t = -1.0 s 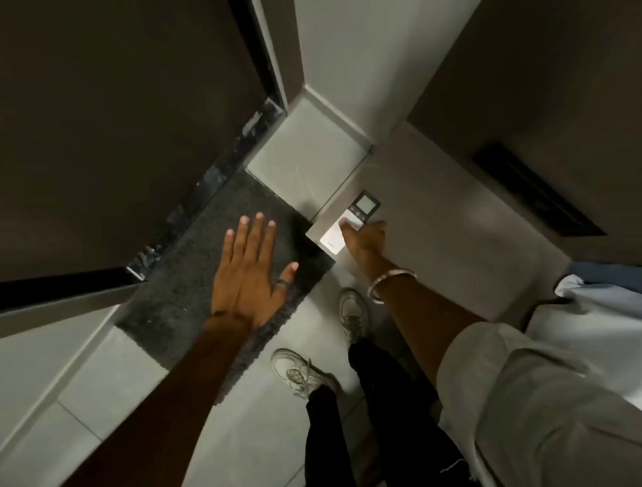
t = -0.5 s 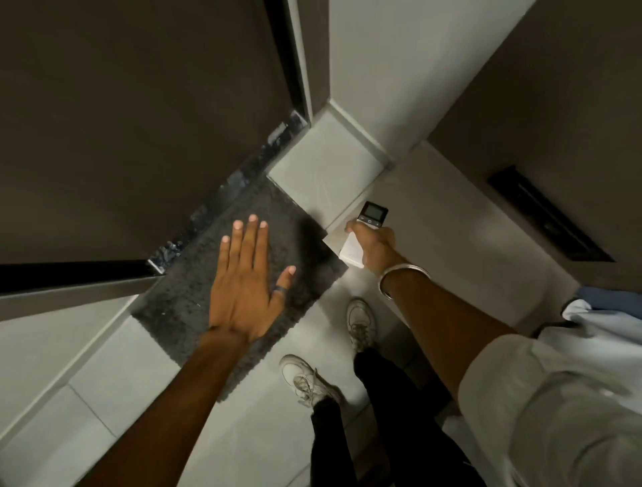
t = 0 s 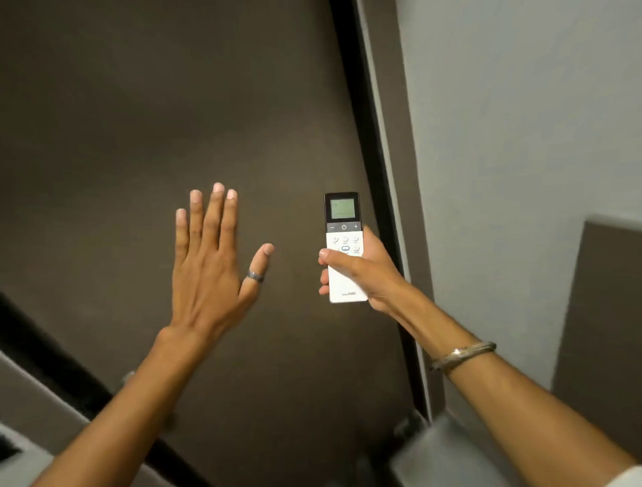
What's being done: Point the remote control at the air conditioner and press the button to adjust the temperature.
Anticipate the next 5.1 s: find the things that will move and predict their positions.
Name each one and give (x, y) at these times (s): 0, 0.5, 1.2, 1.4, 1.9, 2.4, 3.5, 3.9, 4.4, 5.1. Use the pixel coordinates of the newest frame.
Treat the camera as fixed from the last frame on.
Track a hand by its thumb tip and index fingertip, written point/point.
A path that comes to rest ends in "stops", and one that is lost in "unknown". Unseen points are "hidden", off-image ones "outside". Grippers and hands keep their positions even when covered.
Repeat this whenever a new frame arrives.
white and black air conditioner remote: (345, 248) outside outside outside outside outside outside outside outside outside
right hand: (320, 261)/(333, 241) outside unknown

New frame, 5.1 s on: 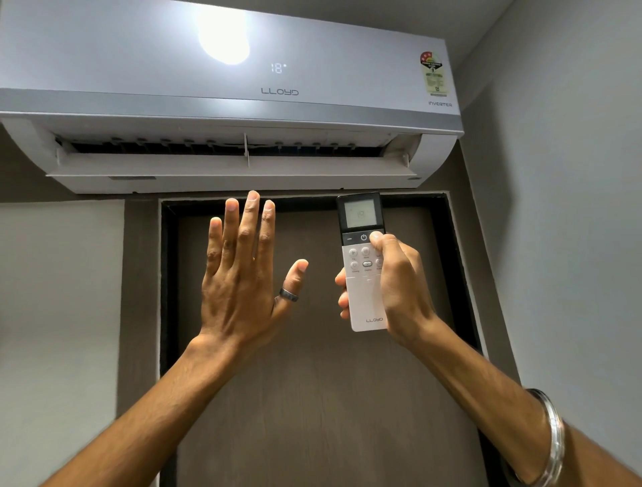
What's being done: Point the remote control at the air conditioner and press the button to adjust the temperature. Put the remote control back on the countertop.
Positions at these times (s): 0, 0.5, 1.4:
white and black air conditioner remote: (364, 263) (362, 262) (436, 379)
left hand: (299, 258)/(261, 203) (299, 258)/(262, 204) (382, 395)/(347, 341)
right hand: (376, 232)/(351, 253) (373, 231)/(352, 251) (422, 370)/(445, 368)

